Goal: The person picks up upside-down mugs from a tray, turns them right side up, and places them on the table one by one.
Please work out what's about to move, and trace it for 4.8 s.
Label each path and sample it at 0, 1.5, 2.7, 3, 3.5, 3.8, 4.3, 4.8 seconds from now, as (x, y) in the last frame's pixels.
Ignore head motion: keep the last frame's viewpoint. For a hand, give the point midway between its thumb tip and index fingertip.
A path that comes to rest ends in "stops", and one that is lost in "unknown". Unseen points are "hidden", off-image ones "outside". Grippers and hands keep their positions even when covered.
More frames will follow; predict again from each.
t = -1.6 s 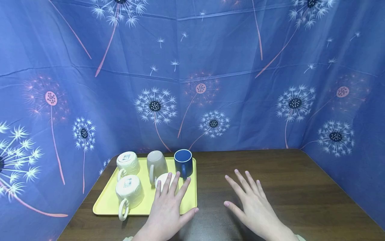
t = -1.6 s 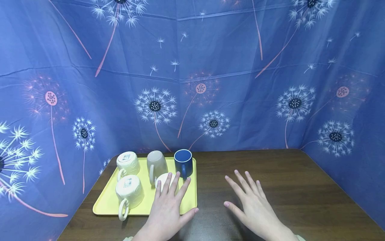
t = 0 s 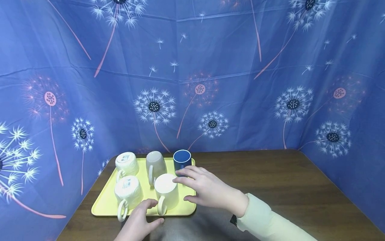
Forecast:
pale yellow mug: (167, 190) (167, 190) (170, 196) (172, 197) (178, 201) (182, 202) (188, 209) (194, 204)
left hand: (164, 214) (163, 215) (165, 201) (168, 199) (174, 199) (176, 200) (183, 202) (191, 194)
right hand: (182, 193) (166, 205) (171, 192) (174, 189) (181, 191) (185, 192) (191, 197) (199, 192)

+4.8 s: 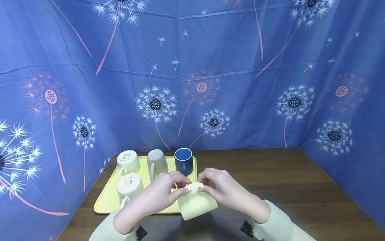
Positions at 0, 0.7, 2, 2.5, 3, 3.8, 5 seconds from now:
pale yellow mug: (197, 202) (203, 199) (204, 200) (203, 201) (203, 201) (208, 203) (212, 185)
left hand: (193, 192) (199, 190) (205, 187) (208, 186) (210, 187) (217, 188) (208, 177)
right hand: (202, 190) (210, 188) (217, 192) (219, 195) (219, 195) (219, 197) (225, 188)

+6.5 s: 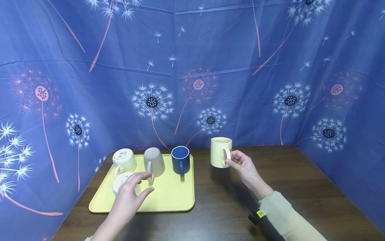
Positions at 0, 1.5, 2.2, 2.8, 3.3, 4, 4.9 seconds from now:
white embossed mug: (126, 186) (126, 186) (126, 186) (128, 188) (129, 187) (131, 188) (134, 187)
left hand: (155, 184) (123, 211) (124, 220) (125, 219) (128, 215) (131, 208) (132, 198)
right hand: (231, 160) (227, 158) (226, 161) (226, 167) (227, 169) (228, 167) (229, 164)

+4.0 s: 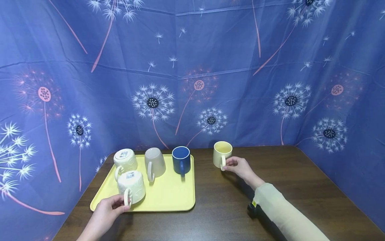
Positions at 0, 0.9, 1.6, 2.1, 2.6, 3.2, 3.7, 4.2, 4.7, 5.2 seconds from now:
white embossed mug: (132, 187) (135, 186) (142, 184) (151, 183) (161, 179) (175, 178) (186, 180) (196, 188) (204, 193) (206, 196)
left hand: (132, 207) (133, 198) (139, 194) (148, 192) (158, 186) (171, 182) (182, 184) (194, 190) (200, 191) (202, 189)
right hand: (229, 168) (229, 164) (226, 164) (223, 161) (218, 162) (211, 167) (205, 171) (199, 176) (202, 181) (205, 183)

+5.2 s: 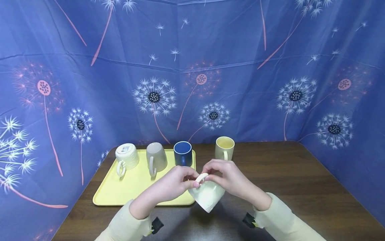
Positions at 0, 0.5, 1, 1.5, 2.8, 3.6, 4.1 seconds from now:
white embossed mug: (208, 193) (211, 190) (212, 188) (213, 187) (203, 191) stops
left hand: (204, 186) (204, 179) (207, 176) (209, 174) (211, 175) (211, 176) (213, 177)
right hand: (207, 179) (213, 174) (218, 173) (221, 172) (221, 181) (217, 182) (216, 187)

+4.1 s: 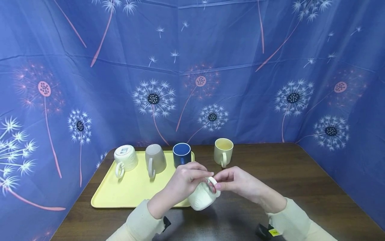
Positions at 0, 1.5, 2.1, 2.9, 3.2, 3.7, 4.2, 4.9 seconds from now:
white embossed mug: (203, 193) (211, 177) (225, 163) (244, 149) (249, 148) (254, 147) (253, 147) (252, 151)
left hand: (214, 178) (208, 166) (201, 164) (191, 163) (189, 162) (186, 165) (184, 168) (185, 175)
right hand: (216, 189) (232, 188) (246, 176) (260, 162) (262, 160) (264, 158) (261, 158) (258, 162)

